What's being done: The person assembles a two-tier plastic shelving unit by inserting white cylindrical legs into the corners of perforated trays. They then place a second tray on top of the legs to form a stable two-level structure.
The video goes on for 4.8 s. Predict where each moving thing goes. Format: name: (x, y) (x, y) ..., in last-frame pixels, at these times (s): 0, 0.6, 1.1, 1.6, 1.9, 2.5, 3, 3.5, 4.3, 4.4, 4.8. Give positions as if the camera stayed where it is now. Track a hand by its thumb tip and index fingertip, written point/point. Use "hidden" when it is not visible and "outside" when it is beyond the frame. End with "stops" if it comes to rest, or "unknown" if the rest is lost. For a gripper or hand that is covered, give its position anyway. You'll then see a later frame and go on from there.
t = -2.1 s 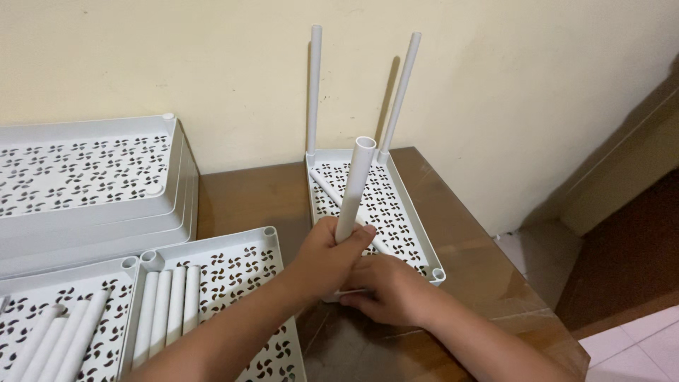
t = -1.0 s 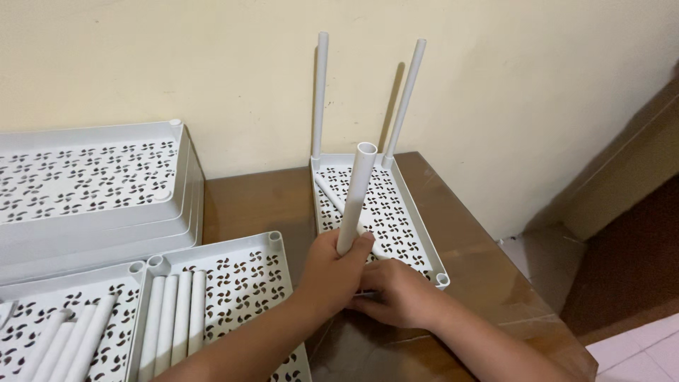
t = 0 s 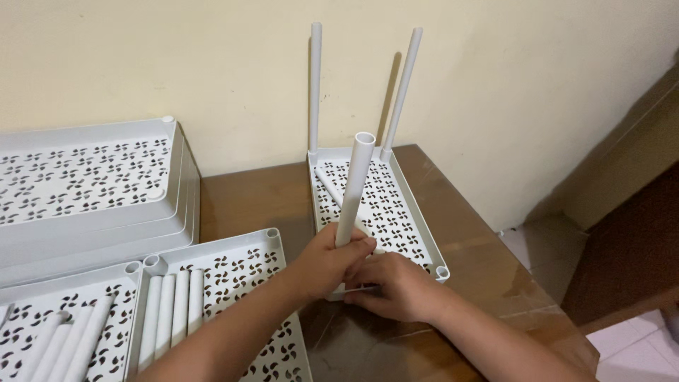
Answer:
white perforated tray with legs: (377, 216) (377, 216) (374, 213) (376, 215) (376, 213) (377, 214) (374, 212) (372, 213) (361, 210) stops
white plastic tube leg: (352, 198) (353, 199) (347, 199) (353, 198) (351, 197) (352, 197) (348, 195) (346, 196) (326, 188) stops
white plastic tube leg: (358, 220) (358, 220) (358, 220) (358, 220) (358, 220) (358, 220) (358, 220) (358, 220) (376, 201) (372, 205) (371, 207)
left hand: (375, 243)/(364, 263) (373, 246)/(360, 261) (362, 234)/(357, 255) (364, 234)/(359, 251) (370, 236)/(359, 251) (369, 244)/(361, 265) (364, 238)/(360, 256) (362, 240)/(361, 264) (355, 240)/(326, 254) (355, 241)/(326, 254) (344, 225)/(335, 245)
right hand: (354, 299)/(352, 288) (354, 299)/(350, 288) (354, 298)/(350, 286) (354, 299)/(351, 287) (357, 296)/(348, 285) (356, 297)/(347, 284) (356, 292)/(348, 281) (360, 281)/(356, 269) (363, 258)/(362, 245) stops

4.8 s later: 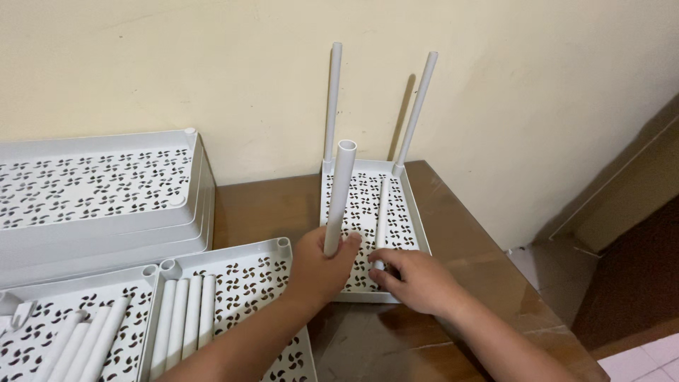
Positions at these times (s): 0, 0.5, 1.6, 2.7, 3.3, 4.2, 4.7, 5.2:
white perforated tray with legs: (371, 225) (368, 224) (363, 225) (392, 223) (386, 223) (391, 221) stops
white plastic tube leg: (337, 205) (337, 203) (329, 195) (322, 152) (315, 151) stops
white plastic tube leg: (382, 220) (373, 217) (443, 239) (450, 235) (450, 238) (434, 225) (429, 224) (395, 212)
left hand: (355, 238)/(346, 257) (367, 256)/(342, 271) (334, 225)/(330, 244) (335, 225)/(321, 197) (357, 281)/(343, 260) (357, 252)/(348, 248) (396, 268)/(386, 250) (382, 256)/(378, 242)
right hand: (368, 272)/(370, 261) (377, 271)/(379, 263) (382, 295)/(386, 288) (374, 281)/(383, 274) (385, 270)/(385, 263) (379, 274)/(378, 266) (374, 294)/(366, 278) (366, 302)/(370, 283)

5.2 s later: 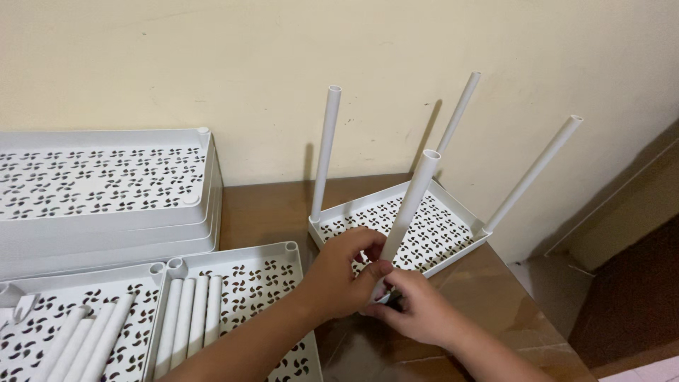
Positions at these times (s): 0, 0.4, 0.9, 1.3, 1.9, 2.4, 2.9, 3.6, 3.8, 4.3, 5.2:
white perforated tray with legs: (400, 230) (401, 232) (399, 231) (403, 235) (406, 237) (409, 247) (420, 272) (434, 295) (432, 294) (427, 289) (427, 282)
white plastic tube leg: (403, 223) (400, 222) (392, 232) (384, 232) (374, 229) (364, 230) (357, 245) (342, 243) (347, 249) (353, 256) (355, 249)
left hand: (388, 266)/(385, 251) (394, 263)/(391, 244) (404, 252)/(402, 264) (407, 247)/(399, 259) (389, 252)/(387, 262) (380, 252)/(375, 252) (364, 284)/(357, 276) (358, 271)/(354, 289) (363, 279)/(362, 292) (363, 294)/(357, 290) (361, 292)/(361, 283)
right hand: (368, 311)/(372, 292) (372, 311)/(370, 288) (370, 313)/(362, 288) (364, 314)/(361, 288) (363, 313)/(357, 293) (356, 319)/(358, 302) (358, 337)/(356, 322) (350, 359)/(354, 346) (350, 356)/(352, 342) (344, 351)/(356, 342) (338, 352)/(361, 336)

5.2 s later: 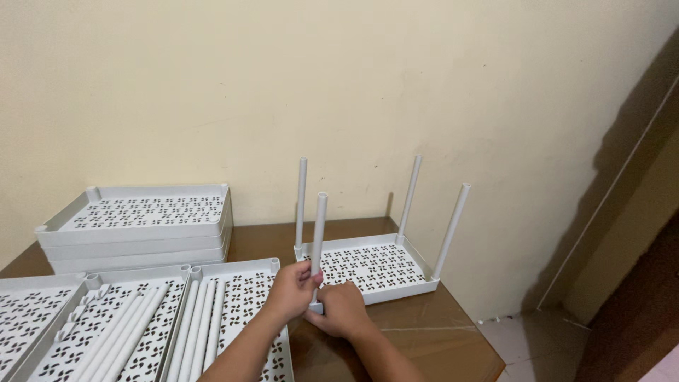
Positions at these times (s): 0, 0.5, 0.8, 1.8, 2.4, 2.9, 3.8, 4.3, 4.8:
left hand: (321, 275)/(323, 271) (320, 278)/(316, 271) (317, 276)/(319, 274) (323, 279)/(325, 273) (320, 288)/(312, 277) (318, 285)/(313, 278) (318, 278)/(308, 273) stops
right hand: (305, 315)/(322, 307) (303, 315)/(322, 305) (308, 314)/(324, 307) (311, 309)/(324, 305) (315, 304)/(319, 297) (311, 308)/(312, 292) (314, 303)/(315, 295) stops

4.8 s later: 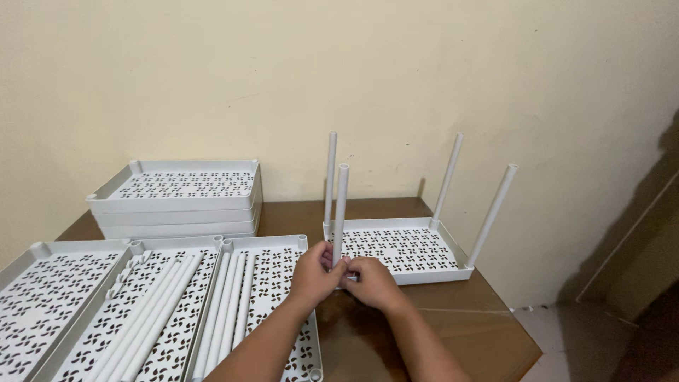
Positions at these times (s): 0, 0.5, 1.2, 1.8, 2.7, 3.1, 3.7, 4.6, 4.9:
bunch of white plastic tubes: (229, 310) (229, 310) (229, 310) (229, 310) (229, 310) (229, 310) (229, 310) (240, 295) (240, 298)
left hand: (348, 260)/(334, 255) (344, 262)/(339, 257) (346, 261)/(339, 260) (345, 262)/(339, 261) (345, 257)/(339, 256) (344, 260)/(339, 259) (343, 264)/(341, 262) (272, 314)/(263, 283) (274, 304)/(251, 270)

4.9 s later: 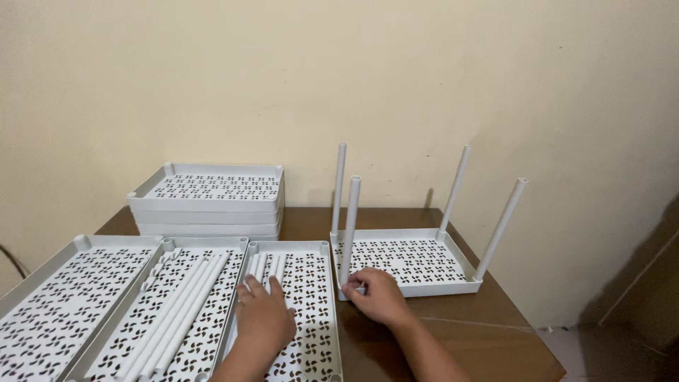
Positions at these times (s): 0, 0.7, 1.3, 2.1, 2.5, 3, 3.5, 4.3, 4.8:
bunch of white plastic tubes: (258, 300) (269, 302) (275, 310) (321, 264) (402, 289) (421, 296) (411, 296) (409, 306) (408, 310)
left hand: (289, 308)/(269, 274) (282, 315)/(280, 280) (283, 316)/(269, 274) (320, 298)/(305, 251) (387, 312)/(410, 272) (399, 327)/(396, 284) (378, 326)/(382, 306) (374, 328)/(377, 311) (382, 335)/(375, 312)
right hand: (344, 289)/(350, 284) (323, 310)/(337, 312) (320, 313)/(333, 315) (348, 295)/(339, 267) (464, 262)/(435, 239) (479, 245)/(473, 254) (469, 246)/(487, 247) (448, 272)/(456, 274) (448, 278)/(456, 280)

